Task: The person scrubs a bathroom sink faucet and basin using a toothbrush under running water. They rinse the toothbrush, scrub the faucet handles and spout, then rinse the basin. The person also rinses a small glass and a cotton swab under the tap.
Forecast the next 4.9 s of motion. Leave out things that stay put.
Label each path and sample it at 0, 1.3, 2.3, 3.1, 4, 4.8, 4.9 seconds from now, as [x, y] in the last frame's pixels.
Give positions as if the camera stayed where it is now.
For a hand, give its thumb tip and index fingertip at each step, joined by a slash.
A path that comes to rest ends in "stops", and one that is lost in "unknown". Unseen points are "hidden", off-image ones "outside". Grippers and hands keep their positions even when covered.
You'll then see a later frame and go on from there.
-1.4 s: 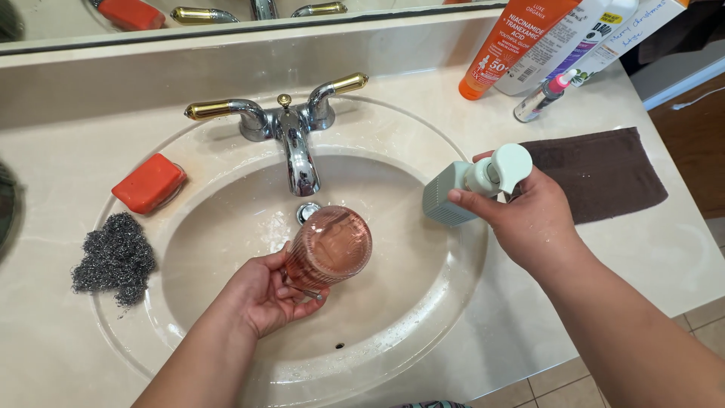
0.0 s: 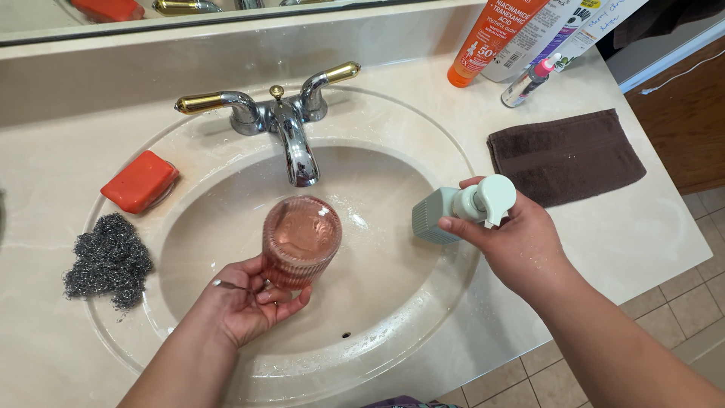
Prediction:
pink ribbed glass jar: [300, 241] [271, 265] [217, 220] [214, 243] [298, 235] [304, 205] [303, 203]
mint green pump soap dispenser: [455, 212] [508, 166] [439, 112] [345, 118] stops
thin metal tongue scraper: [240, 288] [233, 325] hidden [234, 251] hidden hidden hidden
chrome and gold faucet handle: [333, 75] [333, 75] [333, 75] [333, 75] [334, 77] [326, 91] [325, 91]
left hand: [268, 259]/[284, 264] [241, 219]/[236, 243] [190, 285]/[229, 242] [177, 329]/[226, 266] [301, 241]/[309, 228] [305, 231]/[307, 226] [299, 228]/[308, 221]
right hand: [445, 224]/[459, 195] [505, 163]/[525, 138] [448, 117]/[464, 87] [380, 220]/[391, 215] [341, 81]/[346, 61] [335, 103]/[365, 112] [334, 104]/[364, 111]

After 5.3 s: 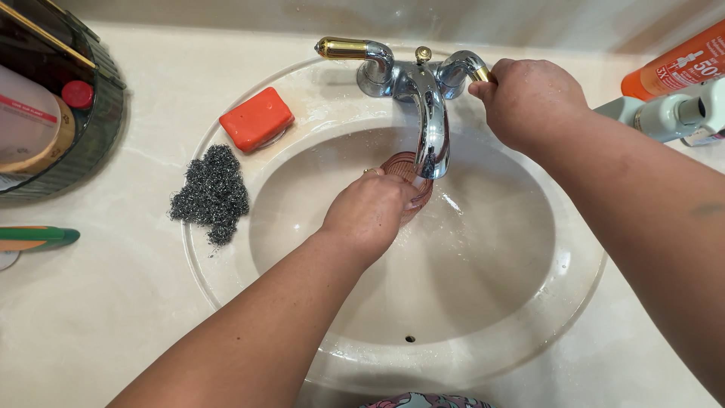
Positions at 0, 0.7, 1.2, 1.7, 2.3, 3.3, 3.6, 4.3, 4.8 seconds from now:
pink ribbed glass jar: [410, 184] [417, 232] [433, 245] [467, 231] [452, 231] [398, 240] [380, 232] [390, 226] [407, 233]
thin metal tongue scraper: hidden [385, 270] [397, 284] [329, 218] [351, 195] [363, 191] [368, 296] [348, 246] [331, 205]
chrome and gold faucet handle: [476, 67] [492, 58] stops
left hand: [404, 212]/[410, 206] [400, 204]/[400, 203] [424, 244]/[438, 233] [318, 192]/[337, 180] [349, 218]/[364, 210] [384, 231]/[370, 214] [343, 198]/[367, 223] [363, 190]/[377, 211] [405, 219]/[362, 234]
right hand: [475, 85]/[502, 98] [482, 133]/[497, 103] [413, 276]/[415, 197] [450, 240]/[490, 183] [435, 229]/[475, 206] [448, 202]/[409, 223] [431, 205]/[397, 211] [437, 185]/[403, 219] [446, 205]/[406, 222]

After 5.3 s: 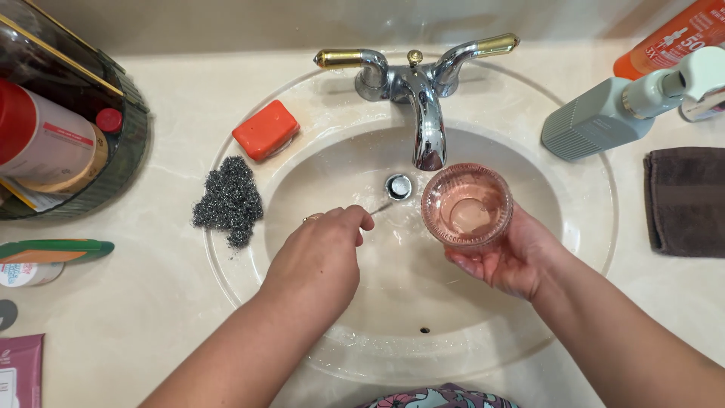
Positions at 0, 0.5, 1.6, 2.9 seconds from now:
pink ribbed glass jar: [467, 207] [456, 231] [532, 81] hidden
thin metal tongue scraper: [377, 211] [364, 217] [393, 225] [440, 223]
left hand: [333, 249]/[363, 228] [356, 226]/[346, 222] [394, 231]/[385, 222] [455, 235]/[439, 226]
right hand: [490, 191]/[454, 217] [478, 178]/[502, 182] [544, 87]/[588, 41] [665, 120]/[680, 106]

